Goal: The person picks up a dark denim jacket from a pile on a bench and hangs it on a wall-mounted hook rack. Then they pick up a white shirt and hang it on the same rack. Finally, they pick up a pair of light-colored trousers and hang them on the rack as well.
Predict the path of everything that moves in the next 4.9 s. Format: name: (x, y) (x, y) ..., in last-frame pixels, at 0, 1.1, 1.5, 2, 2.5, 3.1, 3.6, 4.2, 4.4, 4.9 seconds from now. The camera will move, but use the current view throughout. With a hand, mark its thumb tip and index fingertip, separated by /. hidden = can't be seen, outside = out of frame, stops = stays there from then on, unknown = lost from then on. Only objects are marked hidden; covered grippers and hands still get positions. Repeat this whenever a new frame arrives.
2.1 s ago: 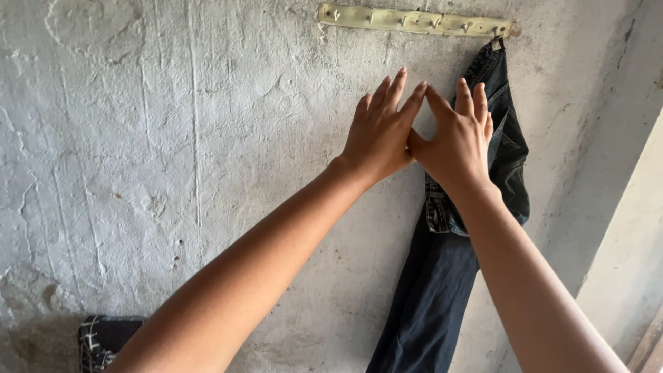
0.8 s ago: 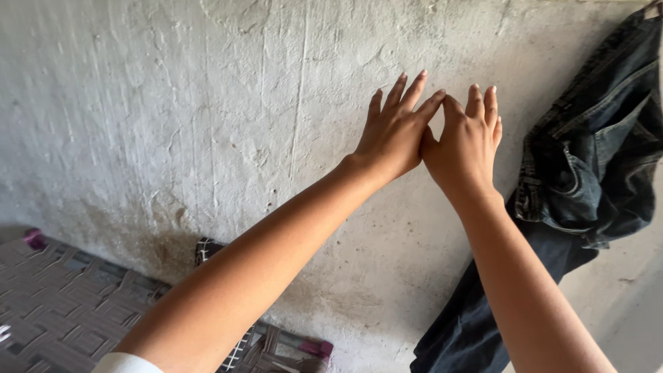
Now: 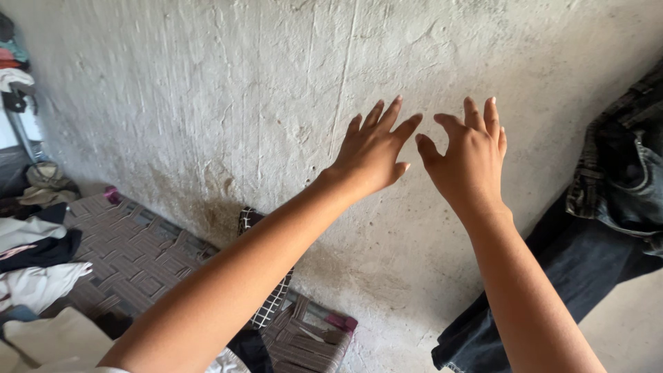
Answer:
left hand: (406, 166)/(420, 114) (339, 214)/(343, 168) (304, 228)/(307, 183) (271, 251)/(273, 211) (245, 267)/(242, 228) (233, 288)/(227, 250) (215, 309)/(208, 271) (179, 354)/(169, 314) outside/(158, 335) outside
right hand: (421, 141)/(438, 118) (353, 184)/(363, 160) (326, 191)/(328, 173) (293, 213)/(288, 197) (254, 232)/(253, 212) (230, 256)/(230, 236) (210, 278)/(209, 258) (174, 330)/(172, 311) (167, 350)/(165, 331) outside

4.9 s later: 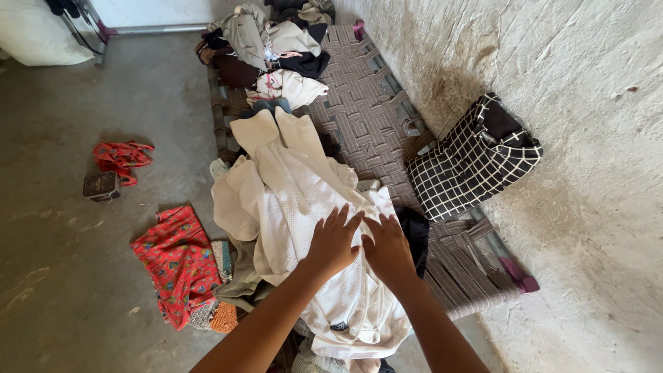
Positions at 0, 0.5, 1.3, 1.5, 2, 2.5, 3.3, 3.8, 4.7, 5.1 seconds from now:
white textured shirt: (302, 197) (302, 197) (302, 197) (302, 197) (302, 197) (302, 197) (302, 197) (302, 197) (304, 230) (297, 228)
left hand: (357, 249)/(360, 211) (343, 266)/(345, 229) (339, 258)/(339, 234) (339, 263)/(340, 238) (339, 277)/(340, 250) (338, 294)/(340, 261) (327, 338)/(336, 302) (325, 324)/(324, 323) (340, 293)/(342, 285) (347, 279)/(344, 272)
right hand: (364, 237)/(367, 217) (349, 253)/(352, 235) (341, 256)/(344, 239) (340, 261)/(345, 243) (339, 275)/(345, 255) (338, 287)/(348, 266) (353, 299)/(367, 285) (363, 312)/(373, 314) (368, 288)/(380, 290) (376, 270)/(390, 267)

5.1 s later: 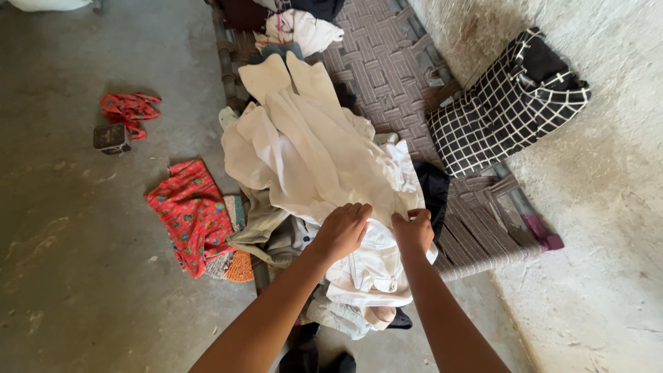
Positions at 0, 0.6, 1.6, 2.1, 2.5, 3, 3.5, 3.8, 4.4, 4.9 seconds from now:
white textured shirt: (316, 161) (313, 151) (305, 126) (315, 117) (333, 108) (364, 103) (449, 131) (511, 136) (653, 189) outside
left hand: (366, 224)/(364, 216) (370, 211)/(369, 196) (387, 122)/(384, 116) (422, 57)/(418, 52) (474, 18)/(468, 10) outside outside outside outside unknown
right hand: (396, 217)/(411, 215) (408, 189)/(405, 183) (428, 114)/(414, 110) (467, 43)/(449, 43) (523, 4)/outside outside outside outside unknown

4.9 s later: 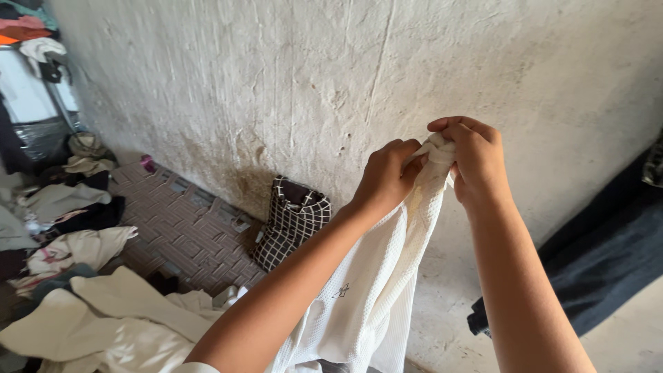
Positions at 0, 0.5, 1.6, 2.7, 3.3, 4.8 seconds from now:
white textured shirt: (373, 275) (404, 277) (526, 265) (624, 203) (623, 187) (556, 131)
left hand: (420, 161)/(420, 156) (476, 151)/(472, 148) (590, 139)/(586, 136) outside outside (618, 18)/(608, 21)
right hand: (449, 130)/(435, 128) (519, 125)/(503, 121) (598, 153)/(642, 124) outside outside (635, 32)/(649, 33)

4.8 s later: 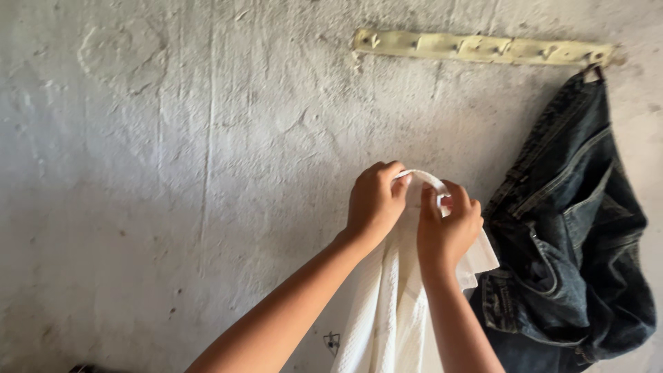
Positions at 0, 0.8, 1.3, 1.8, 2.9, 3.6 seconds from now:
white textured shirt: (392, 300) (430, 213) (438, 189) (436, 185) (453, 231) (471, 207)
left hand: (409, 175)/(401, 177) (426, 173)/(422, 169) (431, 179)/(427, 176) (427, 179)/(424, 178) (486, 113)/(484, 105) (517, 63)/(516, 56)
right hand: (428, 187)/(440, 187) (447, 185)/(460, 177) (455, 187)/(468, 184) (453, 181)/(462, 175) (514, 114)/(521, 109) (546, 68)/(550, 65)

